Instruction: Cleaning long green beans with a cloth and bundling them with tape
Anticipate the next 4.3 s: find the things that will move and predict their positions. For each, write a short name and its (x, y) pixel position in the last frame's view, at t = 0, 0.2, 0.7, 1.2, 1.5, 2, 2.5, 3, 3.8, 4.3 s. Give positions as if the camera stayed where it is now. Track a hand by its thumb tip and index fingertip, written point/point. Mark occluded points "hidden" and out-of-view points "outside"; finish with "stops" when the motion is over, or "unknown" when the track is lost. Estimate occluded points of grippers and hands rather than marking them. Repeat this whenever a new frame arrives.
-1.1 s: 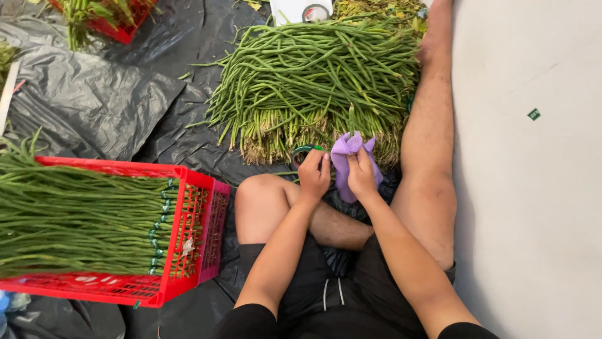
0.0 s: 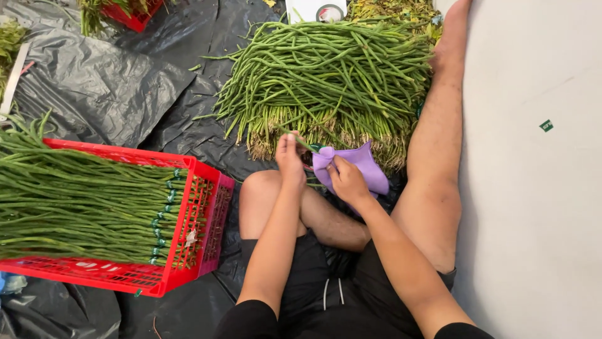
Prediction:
purple cloth: (354, 168) (354, 168) (355, 166) (356, 167) (354, 170) (356, 170) (356, 171) (351, 180) (302, 289) (306, 283)
long green bean: (309, 147) (305, 146) (319, 147) (320, 146) (311, 149) (315, 145) (311, 147) (286, 155) (265, 139) (335, 124)
left hand: (290, 135)/(297, 133) (280, 133)/(287, 130) (311, 139)/(315, 141) (307, 137)/(312, 138) (289, 132)/(295, 133) (312, 137)/(321, 136) (313, 139)/(322, 155) (258, 133)/(272, 144) (267, 139)/(272, 136) (328, 152)/(338, 144)
right hand: (329, 167)/(331, 169) (333, 165)/(336, 169) (334, 165)/(336, 165) (334, 165)/(337, 167) (330, 168)/(334, 168) (333, 167)/(336, 168) (335, 165)/(337, 165) (324, 182)/(326, 181) (302, 277)/(293, 277) (352, 168)/(364, 143)

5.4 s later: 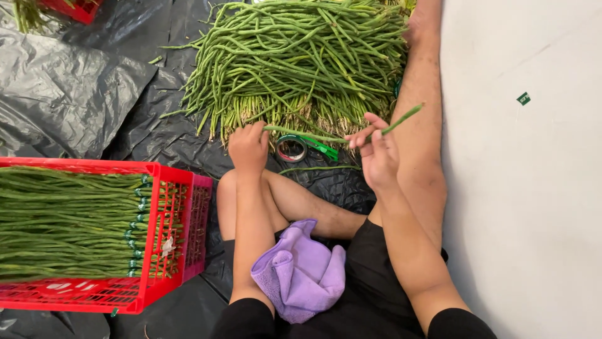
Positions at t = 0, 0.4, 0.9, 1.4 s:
long green bean: (333, 139) (305, 141) (307, 138) (300, 162)
left hand: (270, 126)/(264, 125) (231, 132)/(230, 135) (232, 142)/(228, 139) (290, 153)/(282, 132)
right hand: (378, 131)/(368, 114) (353, 140)/(349, 132) (371, 130)/(400, 119) (353, 136)/(368, 121)

